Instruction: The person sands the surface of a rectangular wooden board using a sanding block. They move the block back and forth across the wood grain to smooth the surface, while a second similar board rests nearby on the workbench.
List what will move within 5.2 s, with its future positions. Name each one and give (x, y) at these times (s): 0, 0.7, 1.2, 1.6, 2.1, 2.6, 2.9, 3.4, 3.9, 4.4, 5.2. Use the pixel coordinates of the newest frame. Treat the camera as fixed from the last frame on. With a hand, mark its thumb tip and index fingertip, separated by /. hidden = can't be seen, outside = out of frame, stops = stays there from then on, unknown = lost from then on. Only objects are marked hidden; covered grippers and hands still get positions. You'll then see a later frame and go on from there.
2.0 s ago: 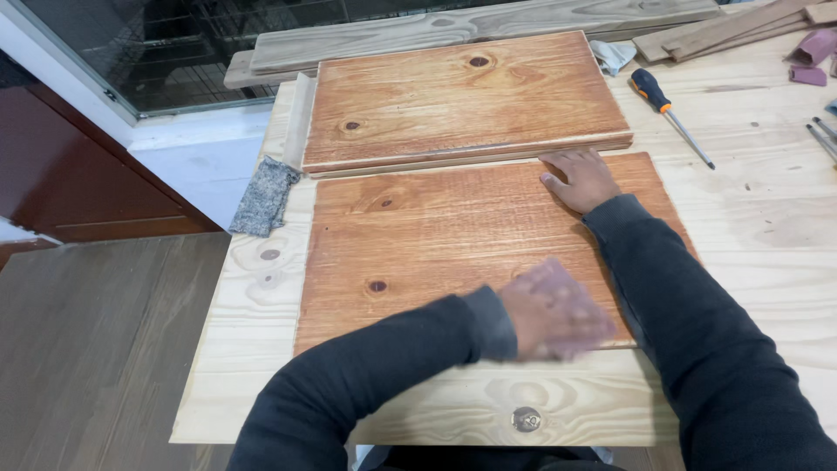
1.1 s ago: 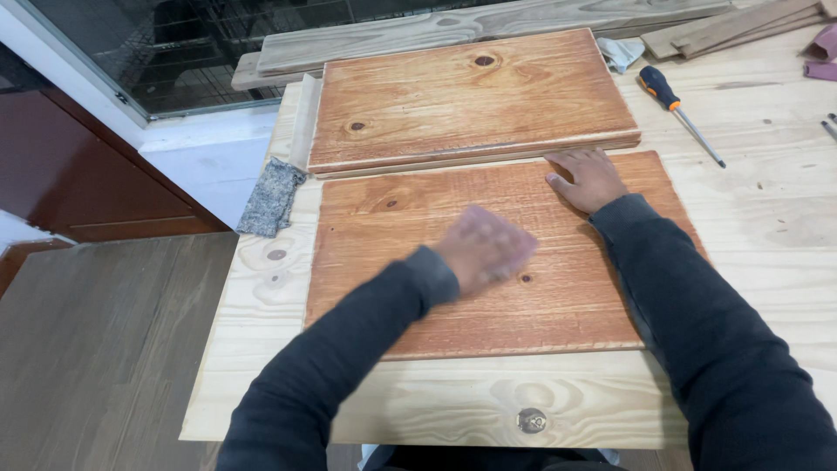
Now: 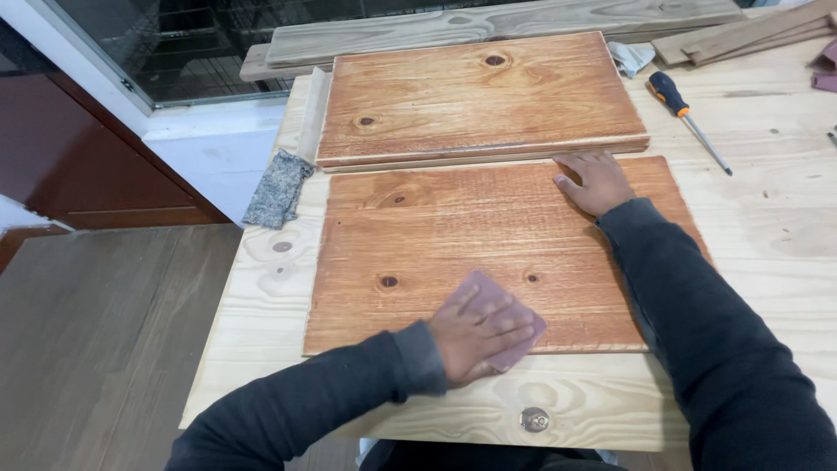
purple sandpaper piece: (494, 319) (344, 271) (349, 208) (541, 240) (488, 203) (500, 207) (527, 191) (599, 170) (614, 169) (600, 187) (625, 266)
left hand: (503, 368)/(530, 333) (363, 294)/(372, 258) (369, 226)/(376, 195) (562, 272)/(579, 249) (462, 211)/(468, 202) (414, 196)/(424, 179) (399, 179)/(385, 171) (400, 180)/(387, 171) (400, 182)/(388, 170) (398, 189)/(392, 168) (361, 184)/(350, 174)
right hand: (556, 177)/(556, 156) (555, 177)/(554, 160) (555, 177)/(554, 159) (554, 179)/(553, 161) (499, 240)/(480, 197) (502, 222)/(480, 192) (526, 211)/(506, 180) (590, 186)/(580, 160) (604, 189)/(598, 157) (596, 205)/(577, 176) (627, 295)/(604, 252)

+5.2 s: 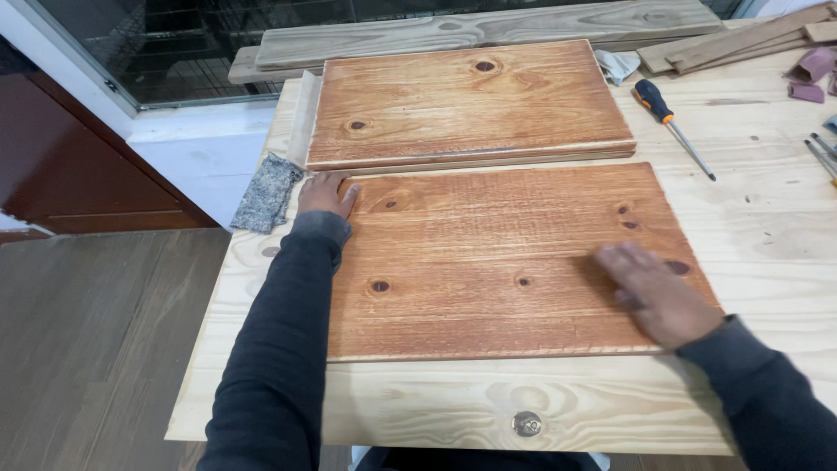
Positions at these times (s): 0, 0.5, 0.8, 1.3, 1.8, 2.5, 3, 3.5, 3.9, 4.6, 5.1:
purple sandpaper piece: (620, 267) (692, 275) (609, 343) (621, 332) (587, 326) (597, 257) (541, 238) (468, 247) (440, 239) (393, 356) (406, 343)
right hand: (622, 296)/(599, 253) (695, 307)/(681, 254) (616, 386)/(590, 330) (628, 380)/(602, 318) (599, 367)/(567, 314) (584, 288)/(578, 245) (532, 266)/(519, 231) (470, 281)/(445, 249) (440, 275)/(416, 244) (440, 362)/(367, 351) (446, 354)/(377, 337)

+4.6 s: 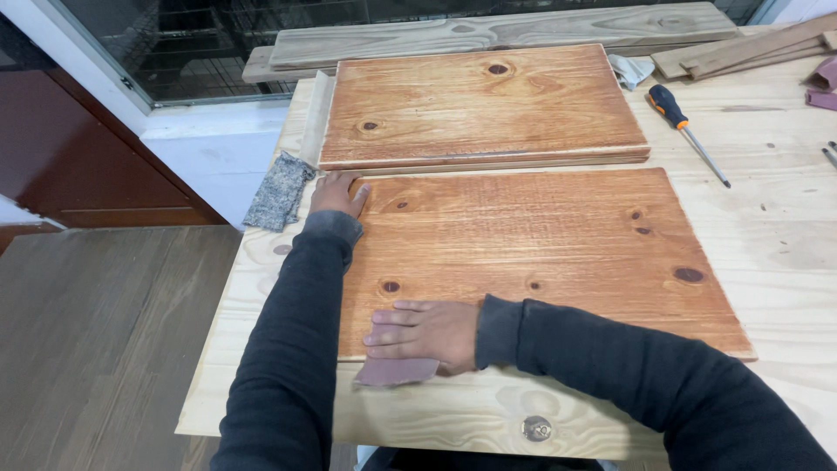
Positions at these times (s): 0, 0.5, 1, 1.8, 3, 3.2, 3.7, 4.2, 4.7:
purple sandpaper piece: (398, 358) (410, 346) (414, 345) (452, 241) (473, 235) (503, 223) (512, 218) (558, 208) (541, 228)
right hand: (444, 365)/(372, 353) (451, 357)/(382, 339) (444, 350)/(383, 339) (460, 260)/(431, 236) (482, 263)/(452, 237) (513, 248)/(492, 209) (511, 239)/(494, 205) (553, 231)/(539, 200) (539, 246)/(519, 214)

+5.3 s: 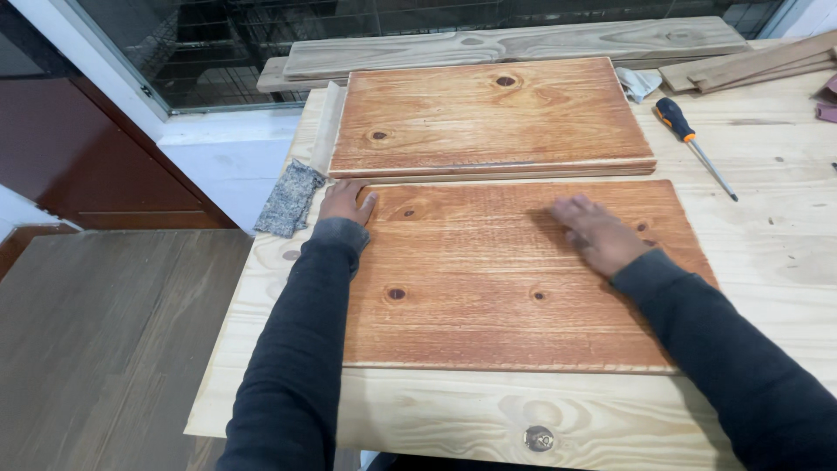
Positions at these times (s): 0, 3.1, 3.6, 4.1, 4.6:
purple sandpaper piece: (570, 215) (629, 174) (626, 190) (637, 215) (640, 286)
right hand: (570, 235)/(553, 207) (625, 202)/(608, 164) (606, 209)/(607, 179) (634, 242)/(620, 203) (646, 318)/(627, 271)

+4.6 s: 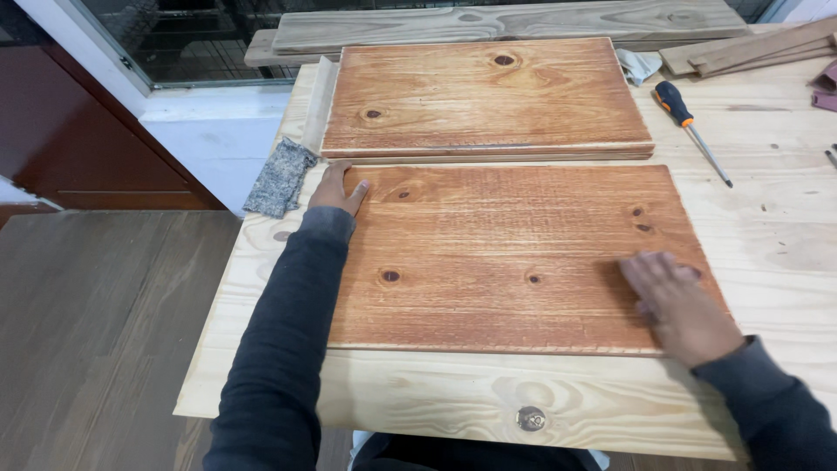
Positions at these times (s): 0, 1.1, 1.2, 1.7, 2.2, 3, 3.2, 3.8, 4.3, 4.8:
purple sandpaper piece: (642, 279) (619, 245) (649, 208) (554, 189) (513, 186) (461, 247) (502, 185) (495, 194) (460, 201) (533, 201)
right hand: (646, 311)/(630, 263) (615, 273)/(600, 230) (636, 236)/(630, 192) (546, 211)/(536, 179) (506, 209)/(490, 178) (467, 254)/(443, 226) (494, 208)/(481, 180) (491, 216)/(475, 188) (463, 225)/(442, 194) (529, 220)/(517, 187)

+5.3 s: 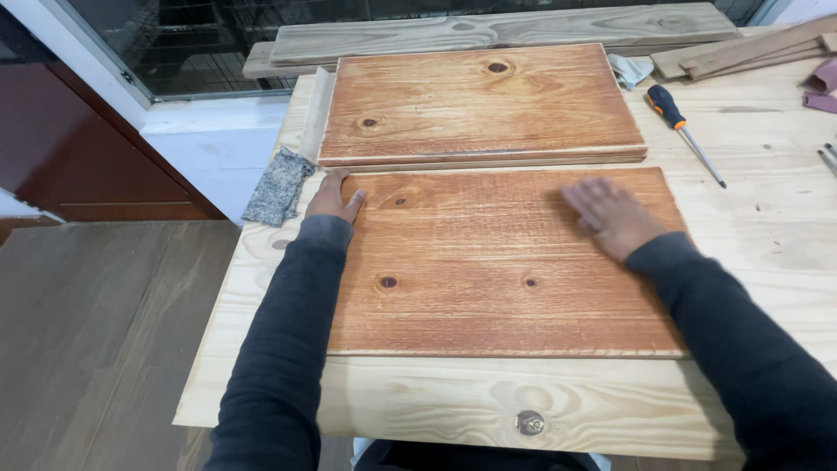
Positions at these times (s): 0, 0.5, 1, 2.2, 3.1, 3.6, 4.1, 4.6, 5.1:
purple sandpaper piece: (585, 204) (567, 222) (572, 291) (689, 281) (550, 207) (449, 214) (399, 246) (427, 207) (449, 220)
right hand: (588, 222)/(567, 190) (583, 244)/(557, 209) (602, 309)/(566, 267) (676, 308)/(667, 260) (546, 230)/(535, 200) (447, 242)/(428, 215) (403, 272)/(380, 253) (420, 237)/(406, 217) (439, 244)/(418, 223)

